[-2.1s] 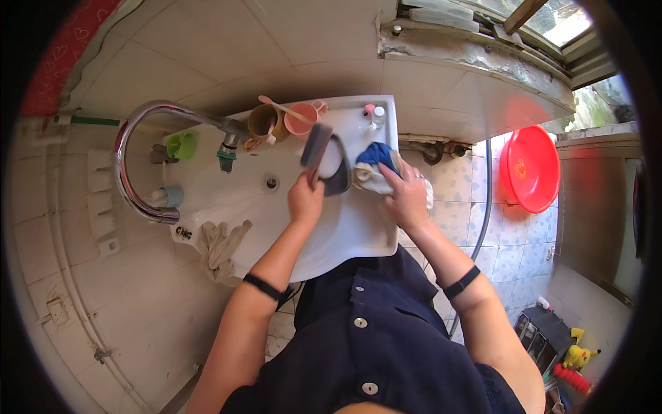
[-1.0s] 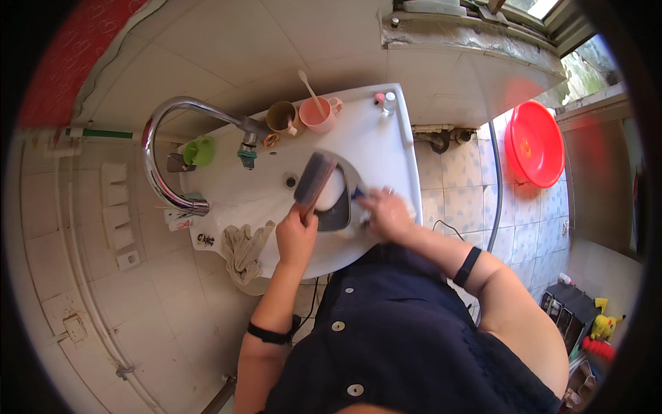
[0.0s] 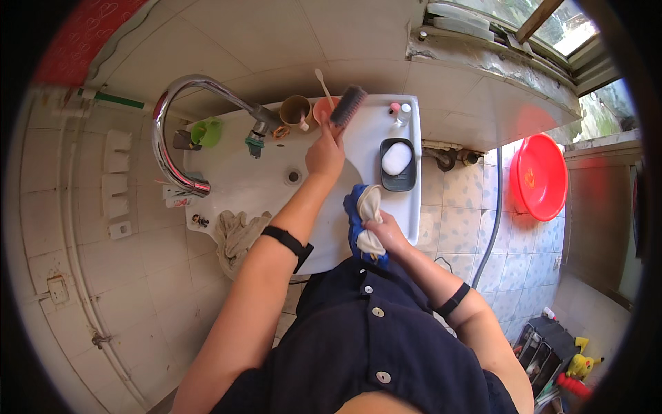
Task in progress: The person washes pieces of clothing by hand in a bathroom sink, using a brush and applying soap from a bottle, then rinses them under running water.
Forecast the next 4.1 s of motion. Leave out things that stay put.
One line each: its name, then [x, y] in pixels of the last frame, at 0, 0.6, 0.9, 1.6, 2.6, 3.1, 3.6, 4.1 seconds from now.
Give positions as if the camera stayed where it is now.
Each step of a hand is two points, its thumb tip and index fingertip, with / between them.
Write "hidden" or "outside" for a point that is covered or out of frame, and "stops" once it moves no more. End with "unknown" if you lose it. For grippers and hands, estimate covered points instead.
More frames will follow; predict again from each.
scrub brush with reddish handle: [346, 109] [295, 195] [297, 214] [360, 129] [303, 246] [324, 216] [327, 113] [329, 107]
blue and cream garment: [364, 223] [364, 116] [324, 186] [344, 224] [295, 185] [301, 150] [335, 218] [328, 139]
pink cup with toothbrush: [326, 111] [280, 187] [279, 197] [355, 117] stops
brown cup with toothbrush: [296, 112] [296, 112] [296, 112] [296, 112] [273, 218] [295, 183] [301, 115] [298, 109]
left hand: [341, 135]/[324, 118] [279, 220]/[273, 203] [277, 231]/[273, 214] [330, 155]/[317, 121] [269, 254]/[270, 241] [286, 220]/[289, 210] [308, 142]/[304, 130] [303, 127]/[301, 121]
right hand: [364, 225]/[360, 217] [354, 125]/[361, 122] [327, 202]/[327, 192] [344, 216]/[340, 200] [307, 193]/[301, 177] [312, 162]/[310, 157] [347, 227]/[344, 221] [334, 152]/[334, 136]

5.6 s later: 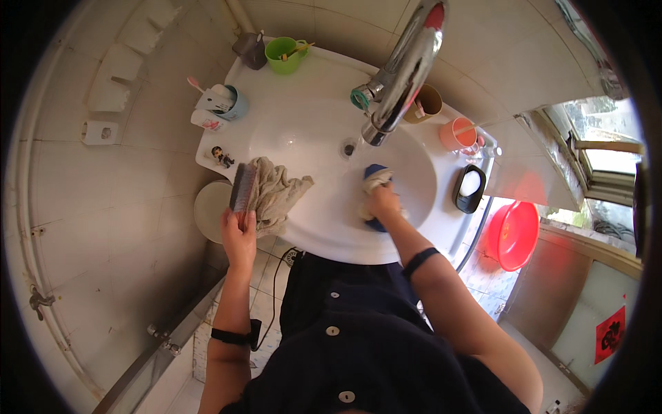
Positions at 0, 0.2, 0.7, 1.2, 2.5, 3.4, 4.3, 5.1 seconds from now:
scrub brush with reddish handle: [244, 191] [272, 184] [175, 209] [154, 217] [183, 199] [225, 162] [310, 182] [291, 171]
blue and cream garment: [376, 189] [329, 190] [294, 212] [283, 182] [278, 147] [336, 192] [344, 172] [344, 176]
beige-grey garment: [276, 194] [276, 188] [218, 218] [167, 238] [204, 230] [236, 205] [305, 214] [415, 235]
left hand: [252, 214]/[243, 216] [279, 217]/[252, 193] [219, 242]/[208, 220] [170, 258]/[167, 231] [194, 252]/[198, 222] [224, 220]/[230, 189] [283, 225]/[289, 198] [267, 210]/[270, 194]
right hand: [372, 200]/[376, 190] [329, 201]/[332, 193] [304, 226]/[296, 207] [283, 201]/[274, 182] [263, 164]/[265, 154] [327, 196]/[334, 189] [334, 196]/[355, 183] [402, 242]/[428, 226]

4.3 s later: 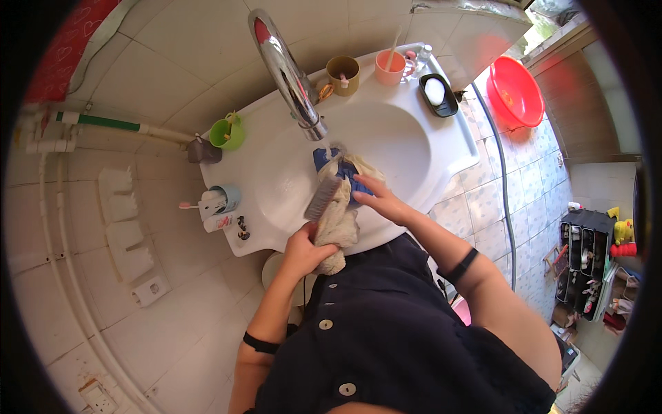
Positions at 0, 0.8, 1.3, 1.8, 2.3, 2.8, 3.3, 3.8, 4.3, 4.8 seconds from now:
scrub brush with reddish handle: [323, 200] [301, 208] [301, 196] [441, 128] [446, 128] [436, 107] [443, 133] stops
beige-grey garment: [337, 225] [432, 164] [425, 169] stops
yellow-handled brush: hidden hidden [322, 252] [460, 138] [464, 135] [465, 118] [466, 102] [479, 139] [460, 137] [460, 137]
left hand: [329, 246]/[319, 224] [312, 245]/[305, 233] [323, 227]/[301, 199] [302, 254]/[299, 237] [287, 247]/[286, 234] [282, 256]/[282, 245] [278, 281]/[275, 270] [279, 266]/[272, 254] [241, 216]/[208, 235] [231, 209]/[225, 206]
right hand: [350, 194]/[357, 171] [429, 180]/[434, 151] [306, 216]/[299, 215] [457, 142]/[464, 132] [466, 140]/[468, 133] [438, 118]/[434, 96] [466, 109]/[473, 96] [467, 131]/[468, 121] [360, 197]/[350, 199] [352, 198]/[341, 178]

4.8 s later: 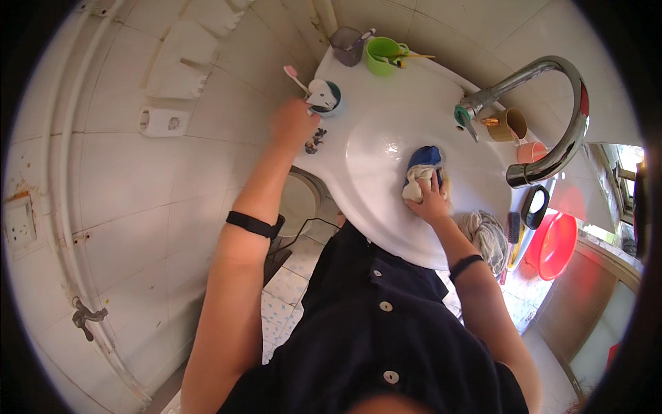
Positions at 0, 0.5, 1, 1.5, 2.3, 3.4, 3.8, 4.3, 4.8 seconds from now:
blue and cream garment: [425, 174] [419, 202] [414, 203] [414, 201] [435, 197] [474, 202] [459, 218] [405, 223] [393, 198]
left hand: [318, 119]/[313, 110] [315, 117]/[312, 112] [317, 118]/[315, 110] [314, 128]/[315, 105] [423, 181]/[437, 189] [473, 232]/[472, 228] [450, 272]/[453, 274] [425, 211]/[425, 206] [384, 164]/[374, 159]
right hand: [412, 204]/[418, 181] [421, 208]/[421, 201] [396, 197]/[404, 185] [405, 196]/[408, 180] [441, 205]/[452, 197] [481, 184]/[468, 175] [424, 216]/[416, 213] [445, 175]/[452, 169] [489, 121]/[501, 119]

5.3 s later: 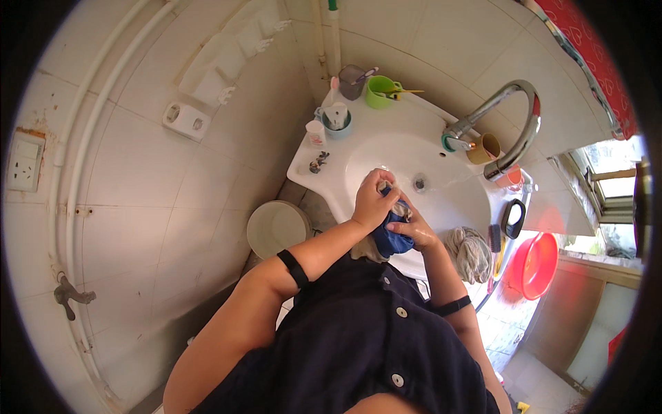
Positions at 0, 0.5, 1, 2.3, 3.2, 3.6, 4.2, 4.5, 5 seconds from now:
blue and cream garment: [388, 228] [394, 217] [375, 137] [331, 163] [372, 182] [404, 129] [425, 120] [424, 136] [410, 225]
light blue cup with toothbrush and toothpaste: [336, 121] [336, 121] [336, 121] [271, 160] [314, 139] [321, 144] stops
small white bottle: [316, 132] [316, 132] [315, 134] [254, 189] [292, 164] [301, 165] [304, 188] [344, 196] [376, 123]
small dark figurine: [319, 162] [323, 163] [291, 134] [246, 170] [287, 147] [297, 150] [281, 179] [321, 179] [352, 105]
left hand: [396, 190]/[392, 181] [321, 173]/[321, 160] [324, 147]/[308, 127] [268, 186]/[262, 181] [306, 163]/[302, 157] [315, 166]/[309, 161] [312, 194]/[303, 180] [351, 207]/[343, 189] [381, 130]/[369, 114]
right hand: [390, 227]/[392, 191] [395, 223]/[402, 193] [374, 142]/[382, 109] [322, 170]/[311, 160] [374, 195]/[364, 172] [405, 139]/[396, 124] [414, 120]/[417, 109] [415, 134]/[418, 126] [412, 228]/[417, 211]

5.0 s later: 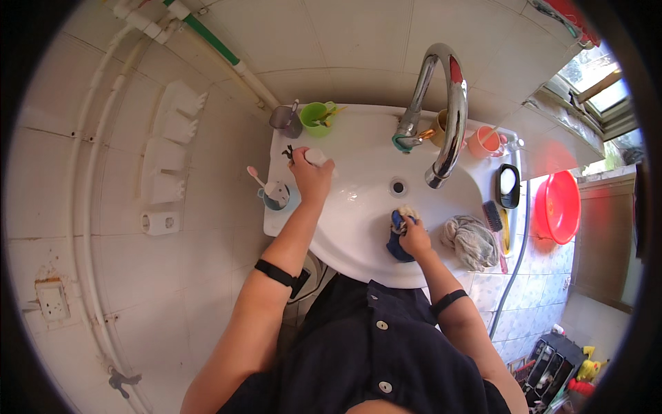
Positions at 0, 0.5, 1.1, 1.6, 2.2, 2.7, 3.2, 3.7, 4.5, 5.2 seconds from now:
blue and cream garment: [402, 233] [399, 228] [359, 185] [326, 163] [361, 165] [304, 119] [351, 170] [338, 137] [352, 186] [359, 228]
small white bottle: [318, 159] [293, 153] [274, 156] stops
small dark figurine: [289, 153] [266, 137] [243, 121] [256, 120] [231, 112] [220, 124] [237, 112] [263, 111] [269, 137] [329, 141]
grey-purple cup with toothbrush: [287, 121] [287, 121] [287, 121] [285, 128] [268, 114] [259, 125] [273, 117] [290, 122] stops
green cup with toothbrushes: [317, 119] [317, 119] [317, 119] [321, 118] [369, 117] stops
left hand: [327, 162]/[310, 152] [289, 162]/[289, 142] [274, 127]/[264, 127] [272, 131]/[265, 134] [246, 118]/[245, 125] [236, 130]/[236, 137] [253, 118]/[251, 125] [273, 120]/[268, 127] [276, 147]/[266, 113] [342, 142]/[332, 146]
right hand: [405, 236]/[404, 217] [401, 233]/[399, 215] [366, 191]/[360, 163] [317, 153]/[323, 138] [348, 151]/[361, 135] [300, 136]/[291, 126] [345, 181]/[346, 168] [329, 142]/[332, 127] [352, 190]/[356, 172] [367, 226]/[357, 216]

